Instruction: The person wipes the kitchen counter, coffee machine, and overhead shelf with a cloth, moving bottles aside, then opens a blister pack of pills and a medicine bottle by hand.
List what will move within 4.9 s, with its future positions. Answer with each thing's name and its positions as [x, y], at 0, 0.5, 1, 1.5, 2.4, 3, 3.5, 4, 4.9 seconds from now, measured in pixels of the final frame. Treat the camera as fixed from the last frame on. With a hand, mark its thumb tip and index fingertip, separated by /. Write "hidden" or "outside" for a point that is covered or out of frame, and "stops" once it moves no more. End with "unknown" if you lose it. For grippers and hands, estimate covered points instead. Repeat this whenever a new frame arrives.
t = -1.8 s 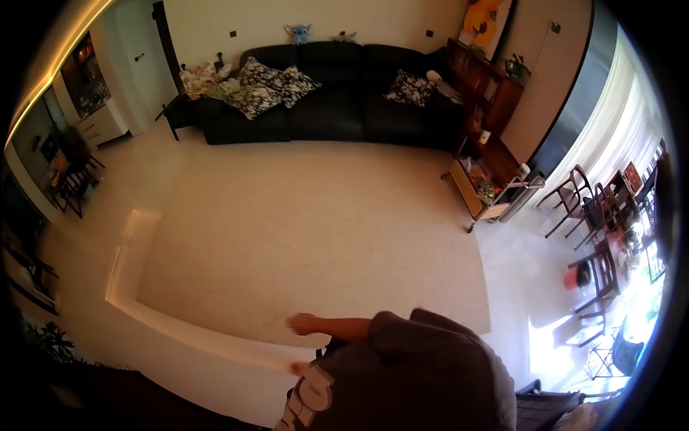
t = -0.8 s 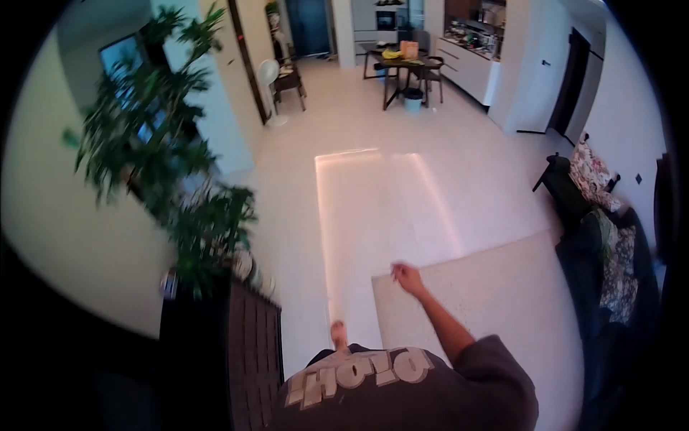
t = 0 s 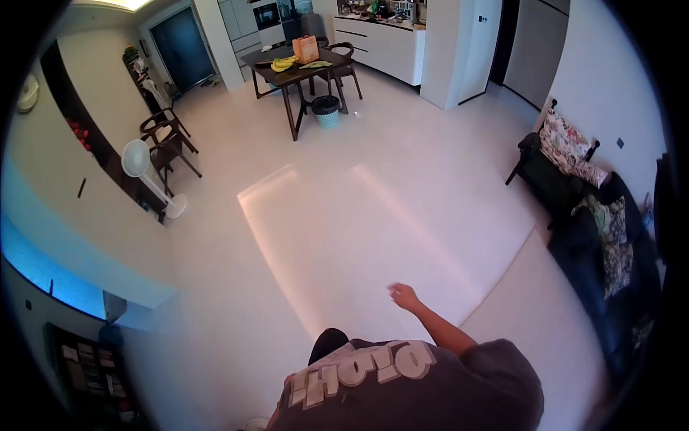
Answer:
black and yellow cleaning cloth: [315, 65] [315, 65] [315, 65] [320, 62] [327, 60] [330, 58] [357, 52] [352, 41] [399, 63]
left hand: [303, 374]/[303, 375] [279, 202]/[279, 203] [322, 117]/[321, 117] [321, 65]/[310, 66] [330, 63]/[327, 61] [330, 59]/[327, 55] [351, 48]/[353, 50] [349, 45]/[349, 45] [391, 58]/[391, 59]
right hand: [391, 292]/[388, 288] [404, 248]/[407, 252] [377, 119]/[380, 122] [367, 92]/[366, 93] [350, 117]/[352, 119] [335, 91]/[335, 94] [355, 56]/[356, 58] [361, 36]/[360, 38] [410, 70]/[415, 71]

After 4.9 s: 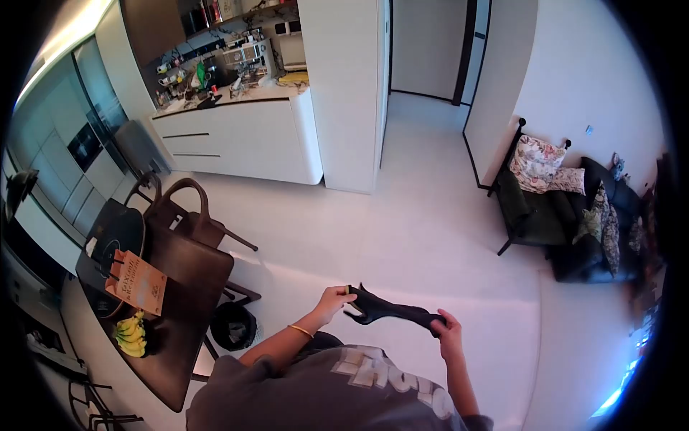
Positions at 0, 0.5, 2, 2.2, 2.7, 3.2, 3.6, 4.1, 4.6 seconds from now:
black and yellow cleaning cloth: [393, 310] [337, 234] [273, 50] [306, 30] [287, 27] [300, 46] [298, 60] [290, 55] hidden
left hand: [357, 294]/[359, 296] [304, 240]/[305, 241] [274, 62]/[277, 53] [264, 61]/[265, 56] [260, 68]/[261, 65] [276, 69]/[277, 67] [282, 69]/[287, 69] [294, 78]/[296, 74] [287, 69]/[289, 65]
right hand: [435, 324]/[439, 313] [384, 257]/[383, 257] [293, 57]/[290, 56] [299, 21]/[305, 21] [271, 25]/[277, 25] [302, 38]/[303, 37] [293, 64]/[296, 65] [300, 62]/[303, 66] [299, 78]/[304, 76]

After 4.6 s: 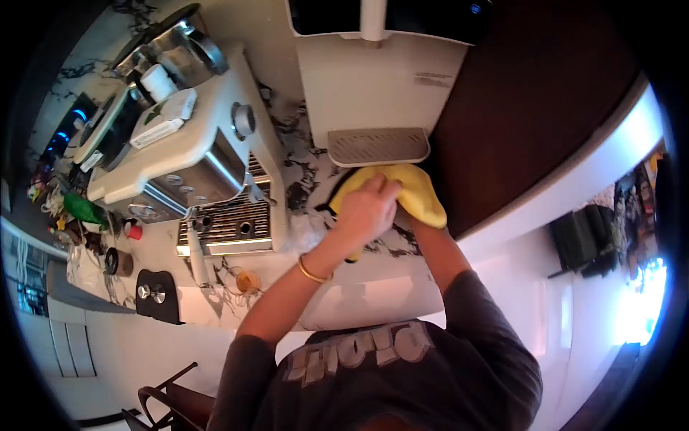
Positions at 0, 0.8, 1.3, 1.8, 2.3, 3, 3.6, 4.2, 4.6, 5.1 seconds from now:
black and yellow cleaning cloth: hidden hidden [377, 276] [337, 264] [328, 201] [330, 238] [352, 297] [348, 290] [304, 303] [290, 310]
yellow towel with black edging: [390, 192] [436, 172] [390, 188] [380, 188] stops
crumpled clear plastic wrapper: [305, 230] hidden hidden [305, 169] [301, 144] hidden hidden [325, 216] [321, 223] [321, 223]
left hand: [390, 203]/[396, 187] [411, 192]/[433, 172] [399, 208]/[404, 188] [311, 186]/[305, 169] [304, 145]/[293, 143] [298, 145]/[290, 143] [333, 211]/[328, 188] [330, 261]/[320, 240] [254, 317]/[227, 307] [242, 297]/[237, 300]
right hand: [383, 179]/[388, 162] [352, 214]/[357, 181] [354, 302]/[351, 271] [313, 294]/[307, 260] [299, 215]/[302, 193] [319, 261]/[309, 240] [336, 323]/[323, 299] [323, 329]/[316, 299] [295, 330]/[282, 306] [279, 334]/[271, 309]

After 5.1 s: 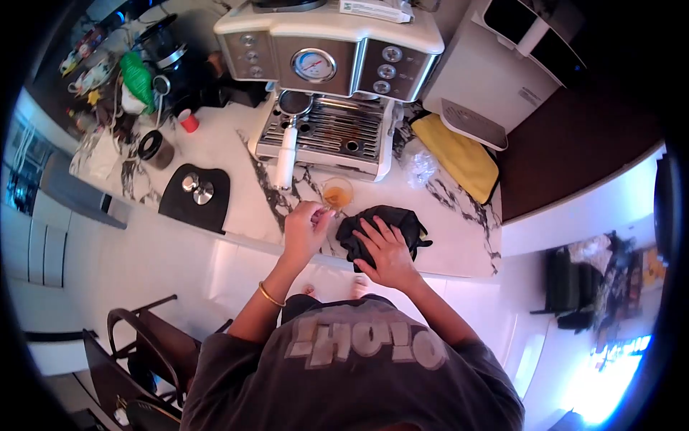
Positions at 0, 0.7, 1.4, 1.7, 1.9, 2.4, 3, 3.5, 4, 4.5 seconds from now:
black and yellow cleaning cloth: [381, 236] [351, 196] [246, 189] [236, 161] [229, 128] [202, 124] [220, 134] [262, 92] stops
small glass cup with amber liquid: [337, 194] [357, 123] stops
black square knock box: [245, 91] [245, 91] [245, 91] [245, 91] [245, 91] [251, 76] [128, 105] [101, 163] stops
small red cup: [188, 121] [188, 121] [188, 121] [188, 121] [188, 121] [188, 121] [188, 121] [188, 121] [189, 121] [185, 103]
coffee grounds jar with black lid: [156, 149] [156, 149] [156, 149] [156, 149] [156, 149] [156, 149] [156, 149] [156, 149] [156, 149] [178, 103]
left hand: [332, 212]/[323, 214] [350, 130]/[341, 130] [276, 194]/[269, 153] [194, 207]/[196, 188] [177, 150]/[181, 137] [232, 76]/[238, 72] [111, 112]/[115, 98] [91, 168]/[91, 159] [140, 170]/[129, 139] [182, 104]/[162, 96]
right hand: [358, 262]/[359, 232] [313, 212]/[318, 185] [232, 203]/[236, 183] [221, 149]/[233, 141] [219, 117]/[236, 108] [208, 146]/[211, 138] [215, 136]/[222, 110] [257, 87]/[274, 78] [182, 122]/[199, 99] [172, 106]/[181, 89]

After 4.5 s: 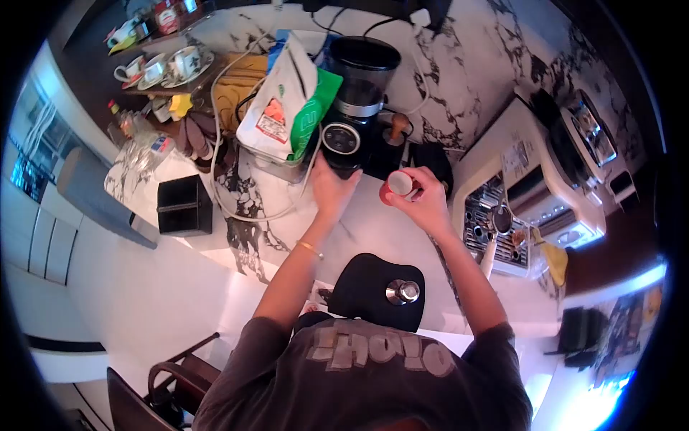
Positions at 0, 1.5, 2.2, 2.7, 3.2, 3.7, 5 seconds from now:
black and yellow cleaning cloth: [433, 164] [433, 164] [433, 164] [433, 164] [433, 164] [433, 164] [436, 195]
small red cup: [396, 187] [283, 156] [299, 155] stops
green and white coffee bag: [289, 106] [243, 75] [290, 111] stops
cream and steel espresso machine: [533, 196] [533, 196] [533, 196] [513, 195] [522, 207] [531, 233] [536, 236]
portafilter with white handle: [492, 245] [492, 245] [492, 245] [492, 245] [492, 245] [492, 245] [510, 280]
left hand: [359, 172]/[323, 148] [253, 85]/[245, 88] [450, 186]/[450, 181] [462, 138]/[466, 141] [456, 146]/[464, 151] [479, 176]/[491, 176] [439, 220]/[443, 207]
right hand: [391, 193]/[403, 171] [280, 164]/[296, 145] [545, 279]/[546, 274] [523, 260]/[523, 257] [535, 270]/[536, 265] [547, 273]/[545, 269] [504, 310]/[513, 304]

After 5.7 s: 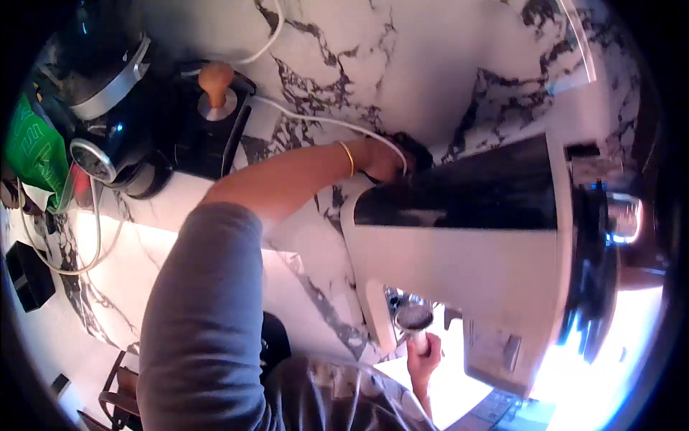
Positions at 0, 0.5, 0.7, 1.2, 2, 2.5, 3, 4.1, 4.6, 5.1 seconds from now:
black and yellow cleaning cloth: [405, 156] [316, 246] [335, 300] [249, 241] [237, 237] stops
cream and steel espresso machine: [468, 253] [468, 253] [468, 253] [468, 253] [468, 253] [468, 253] [468, 253] [471, 252] [465, 243] [472, 233]
portafilter with white handle: [417, 328] [423, 335] [424, 339] [433, 344] [456, 332] [448, 329] [455, 337] [440, 354] stops
left hand: [400, 185]/[407, 180] [315, 278]/[332, 249] [324, 338]/[351, 306] [251, 265]/[261, 245] [386, 373]/[396, 363] [398, 370]/[404, 362] [389, 351]/[386, 339] [392, 339]/[373, 305] [377, 333]/[362, 295] [352, 322]/[367, 265]
right hand: [408, 343]/[424, 336] [410, 339]/[425, 336] [409, 340]/[423, 338] [411, 343]/[425, 339] [438, 333]/[438, 331] [432, 329]/[436, 321] [436, 333]/[442, 323] [435, 295]/[466, 270] [420, 300]/[458, 277] [408, 301]/[453, 281]

